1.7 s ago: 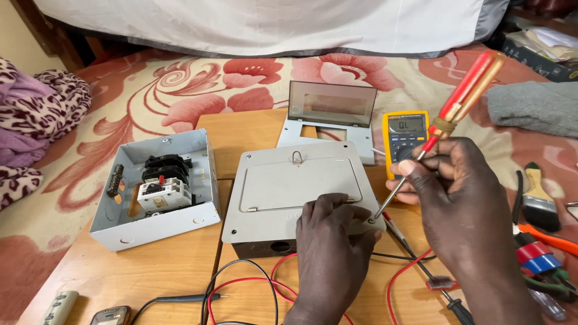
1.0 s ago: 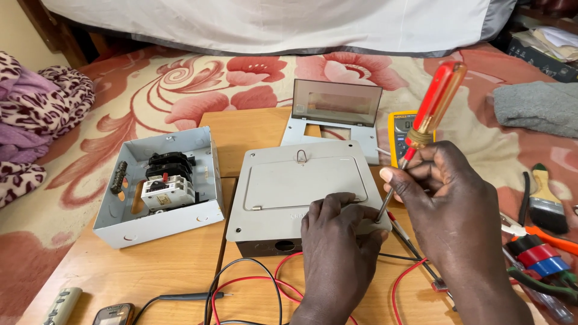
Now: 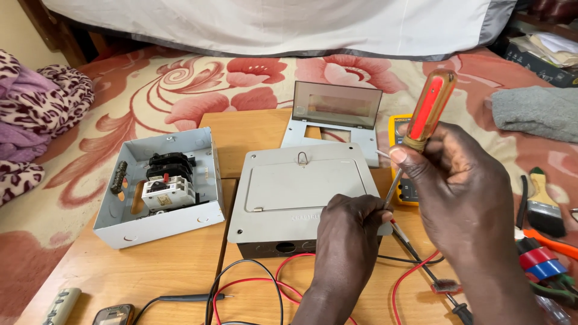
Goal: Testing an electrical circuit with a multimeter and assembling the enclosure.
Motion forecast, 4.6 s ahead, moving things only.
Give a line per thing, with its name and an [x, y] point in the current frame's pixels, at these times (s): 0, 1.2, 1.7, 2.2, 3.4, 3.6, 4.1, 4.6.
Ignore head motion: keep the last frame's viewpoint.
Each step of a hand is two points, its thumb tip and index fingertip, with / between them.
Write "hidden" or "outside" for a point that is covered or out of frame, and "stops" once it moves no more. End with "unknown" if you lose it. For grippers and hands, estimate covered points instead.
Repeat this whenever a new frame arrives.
red and amber handled screwdriver: [415, 143] [407, 142] [408, 146] [406, 144] [413, 134] [425, 137] [396, 134] [408, 134]
left hand: [384, 209]/[384, 223] [396, 209]/[388, 211] [401, 207]/[375, 216] [394, 208]/[379, 215] [379, 210]/[391, 213] [380, 207]/[388, 213] [386, 202]/[383, 209] [385, 201]/[391, 201]
right hand: [398, 150]/[404, 136] [422, 142]/[406, 145] [378, 179]/[377, 167] [385, 178]/[372, 166] [388, 169]/[382, 164] [385, 173]/[391, 163] [382, 171]/[372, 161] [382, 171]/[380, 160]

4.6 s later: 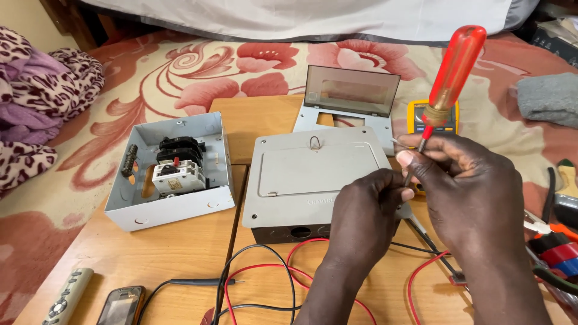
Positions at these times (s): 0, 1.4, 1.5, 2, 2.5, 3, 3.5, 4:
red and amber handled screwdriver: [435, 116] [432, 111] [440, 116] [422, 108] [426, 111] [422, 109] [448, 93] [477, 94]
left hand: [405, 189]/[411, 189] [412, 190]/[400, 197] [415, 192]/[392, 199] [418, 190]/[395, 197] [400, 206]/[392, 206] [394, 204]/[396, 200] [393, 205]/[411, 187] [331, 151]/[337, 171]
right hand: [404, 157]/[402, 145] [404, 155]/[395, 148] [402, 154]/[396, 145] [406, 152]/[396, 142] [398, 163]/[401, 148] [393, 160]/[399, 152] [420, 151]/[416, 135] [420, 132]/[419, 124]

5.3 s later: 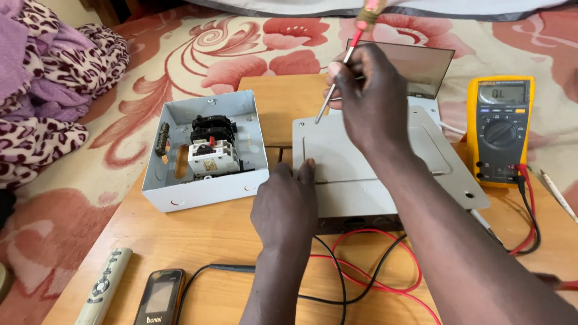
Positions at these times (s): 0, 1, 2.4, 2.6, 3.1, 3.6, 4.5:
red and amber handled screwdriver: [366, 20] [315, 37] [284, 47] [316, 29] [332, 30] [332, 66] [345, 103]
left hand: [307, 160]/[298, 185] [298, 123]/[295, 121] [300, 119]/[304, 121] [293, 119]/[298, 115] [297, 123]/[307, 122] [304, 120]/[307, 124] [296, 130]/[298, 134]
right hand: [336, 65]/[343, 73] [305, 75]/[307, 77] [289, 89]/[289, 92] [307, 76]/[307, 75] [325, 74]/[325, 77] [331, 96]/[338, 90] [357, 133]/[355, 136]

